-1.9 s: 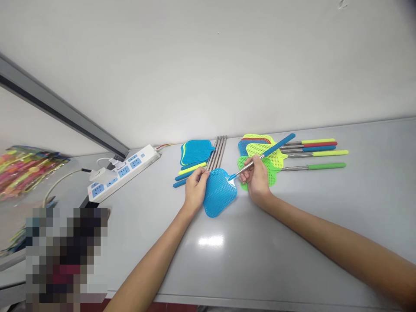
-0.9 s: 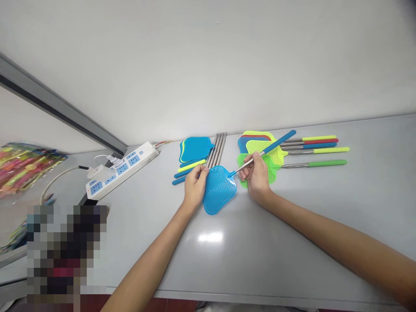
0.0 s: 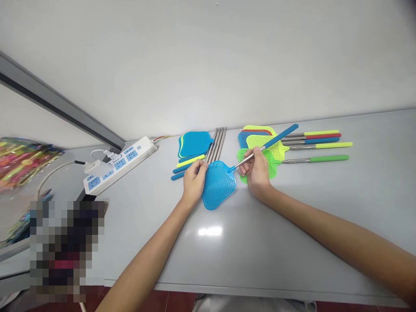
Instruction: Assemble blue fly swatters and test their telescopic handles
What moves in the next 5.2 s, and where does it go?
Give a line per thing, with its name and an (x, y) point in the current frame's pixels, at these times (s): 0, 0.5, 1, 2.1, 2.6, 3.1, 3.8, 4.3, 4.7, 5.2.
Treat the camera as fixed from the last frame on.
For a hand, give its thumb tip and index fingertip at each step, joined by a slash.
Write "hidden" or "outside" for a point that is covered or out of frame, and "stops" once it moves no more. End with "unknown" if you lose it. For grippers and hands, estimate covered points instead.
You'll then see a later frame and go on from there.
left hand: (206, 163)/(206, 172) (206, 163)/(206, 172) (206, 163)/(206, 172) (207, 163)/(207, 173) (207, 163)/(206, 172) (207, 163)/(206, 172) (207, 163)/(207, 173) (215, 166)/(210, 179) stops

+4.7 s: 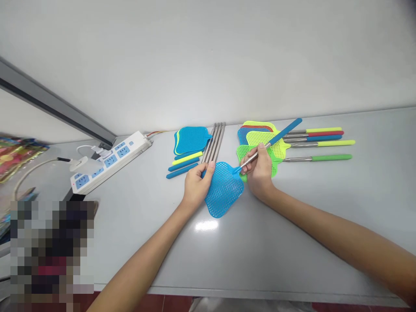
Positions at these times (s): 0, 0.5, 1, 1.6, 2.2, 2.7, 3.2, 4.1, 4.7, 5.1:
blue mesh fly swatter head: (224, 189) (223, 189) (221, 178) (223, 182) (224, 184) (228, 184) (218, 178) (225, 184) (226, 183) (227, 186)
telescopic metal handle with blue grip: (270, 143) (273, 142) (284, 133) (289, 133) (293, 141) (289, 139) (334, 123) (303, 146) (288, 144) (289, 150)
left hand: (214, 164)/(210, 178) (214, 164)/(211, 177) (215, 167)/(221, 163) (221, 168)/(226, 163) (223, 170)/(225, 165) (225, 172)/(229, 165) (213, 162)/(215, 157) (224, 170)/(225, 166) (222, 171)/(225, 165) (225, 174)/(228, 169)
right hand: (266, 142)/(253, 156) (266, 142)/(253, 156) (278, 131)/(260, 146) (268, 120)/(276, 139) (275, 126)/(277, 151) (269, 130)/(277, 148) (324, 107)/(329, 125) (289, 130)/(281, 158) (275, 130)/(285, 147) (277, 135)/(284, 155)

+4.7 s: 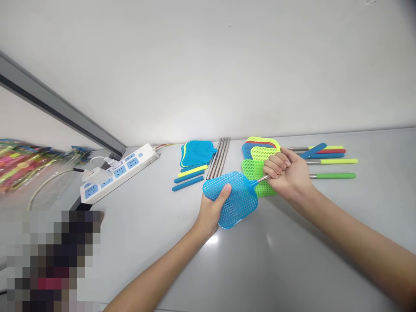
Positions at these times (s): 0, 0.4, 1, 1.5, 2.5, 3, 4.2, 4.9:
blue mesh fly swatter head: (232, 198) (233, 202) (231, 199) (230, 195) (223, 245) (223, 254) (223, 246) (223, 246)
telescopic metal handle with blue grip: (292, 162) (293, 168) (304, 165) (300, 170) (279, 181) (277, 179) stops
left hand: (229, 187)/(231, 180) (231, 189)/(234, 184) (229, 185)/(231, 180) (235, 193)/(233, 175) (249, 210)/(244, 224) (252, 208)/(241, 225) (250, 210)/(244, 223) (250, 210)/(245, 222)
right hand: (279, 148)/(289, 165) (282, 153)/(289, 173) (290, 147)/(295, 172) (289, 150)/(289, 175) (267, 167)/(272, 189) (262, 167)/(273, 187) (264, 165)/(276, 181) (263, 166)/(274, 182)

